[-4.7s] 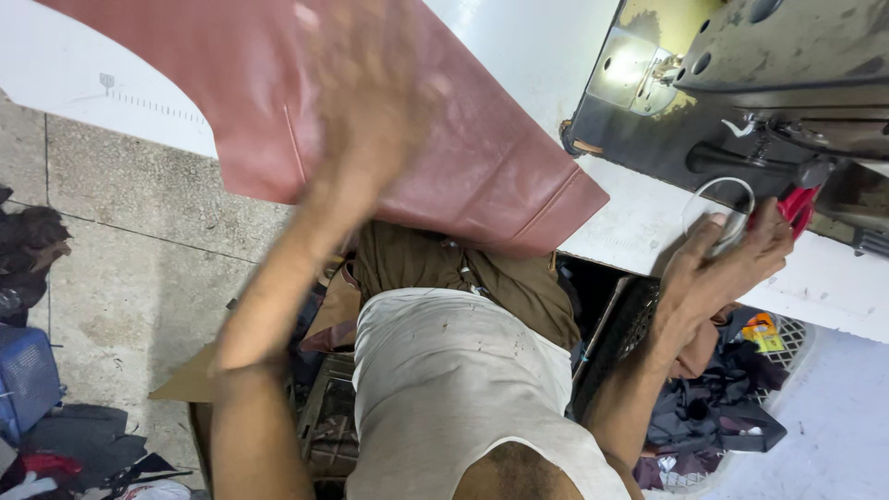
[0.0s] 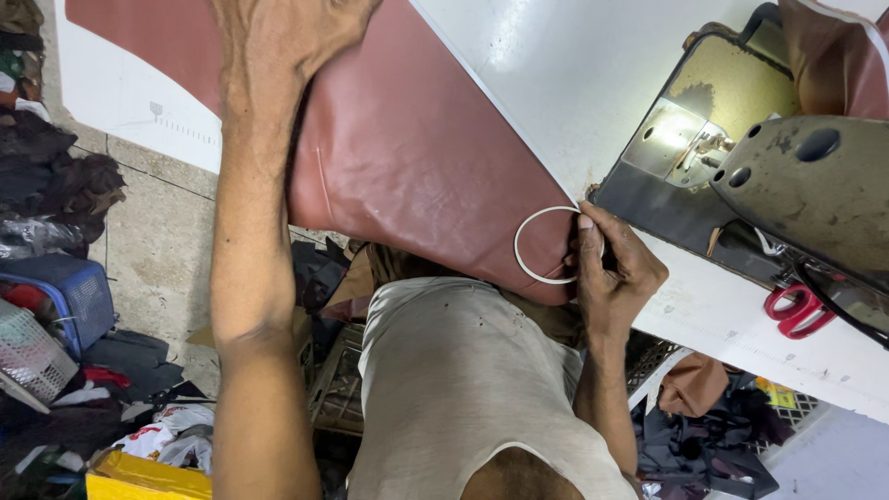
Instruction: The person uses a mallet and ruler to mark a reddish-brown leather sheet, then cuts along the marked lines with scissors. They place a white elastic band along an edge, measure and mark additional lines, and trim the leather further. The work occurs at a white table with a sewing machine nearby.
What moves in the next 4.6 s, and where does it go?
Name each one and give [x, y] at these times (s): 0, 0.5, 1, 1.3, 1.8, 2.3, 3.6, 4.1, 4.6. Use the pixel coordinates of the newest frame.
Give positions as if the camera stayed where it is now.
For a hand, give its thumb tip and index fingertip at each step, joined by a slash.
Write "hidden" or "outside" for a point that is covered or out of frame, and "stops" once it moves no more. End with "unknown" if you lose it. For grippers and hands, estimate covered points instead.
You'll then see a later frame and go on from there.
white tape ring: [553, 246] [548, 249] [547, 246] [550, 254] [565, 274] [565, 271] [590, 297] [589, 294] [588, 352]
right hand: [582, 221]/[589, 202] [574, 220]/[582, 206] [574, 216]/[579, 203] [579, 228]/[585, 213] [594, 251]/[605, 234] [593, 245]/[601, 230] [627, 282]/[631, 268] [626, 276]/[628, 262] [613, 308]/[607, 296]

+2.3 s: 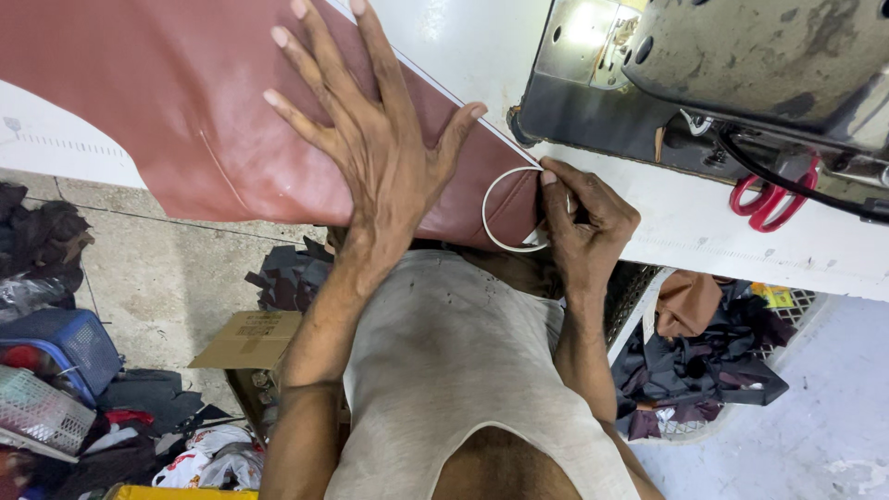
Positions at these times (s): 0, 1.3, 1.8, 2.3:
white tape ring: [525, 210] [558, 232] [557, 229] [568, 289]
left hand: [477, 105]/[367, 25] [457, 192]/[547, 160] [484, 194]/[563, 170] [494, 195]/[568, 164]
right hand: [547, 175]/[552, 158] [591, 207]/[592, 192] [588, 201]/[588, 186] [583, 238]/[574, 227]

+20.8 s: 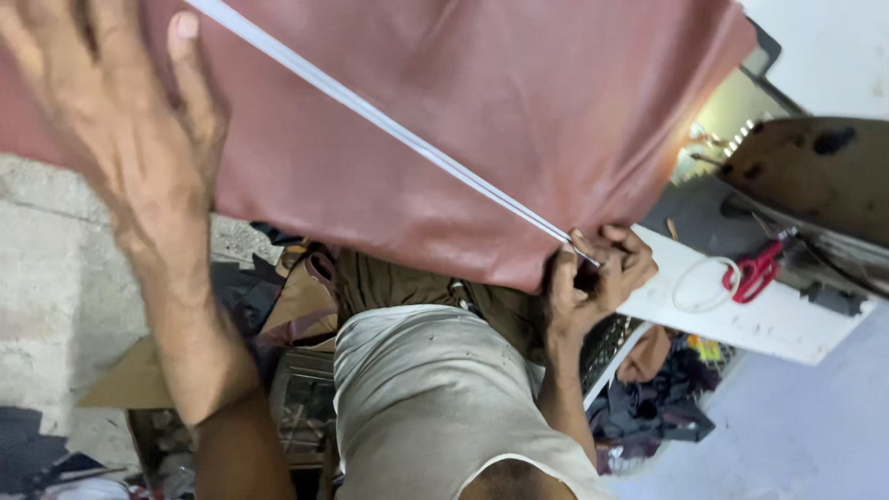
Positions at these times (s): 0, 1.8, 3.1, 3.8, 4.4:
reddish-brown leather panel with pocket slit: [306, 174] [336, 183] [374, 219] [453, 307] [453, 307]
reddish-brown leather panel with taped edge: [514, 90] [514, 90] [514, 90] [514, 90] [557, 115]
white tape ring: [706, 285] [706, 285] [726, 306] [716, 264] [640, 244]
red-handled scissors: [758, 269] [758, 269] [758, 269] [758, 269] [745, 254]
left hand: [171, 33]/outside [222, 18]/outside [413, 159]/[389, 148] [551, 306]/[572, 294] [654, 185]/[678, 173]
right hand: [566, 251]/[575, 240] [693, 282]/[714, 272] [734, 293]/[736, 300] [703, 254]/[743, 237] [747, 234]/[769, 233]

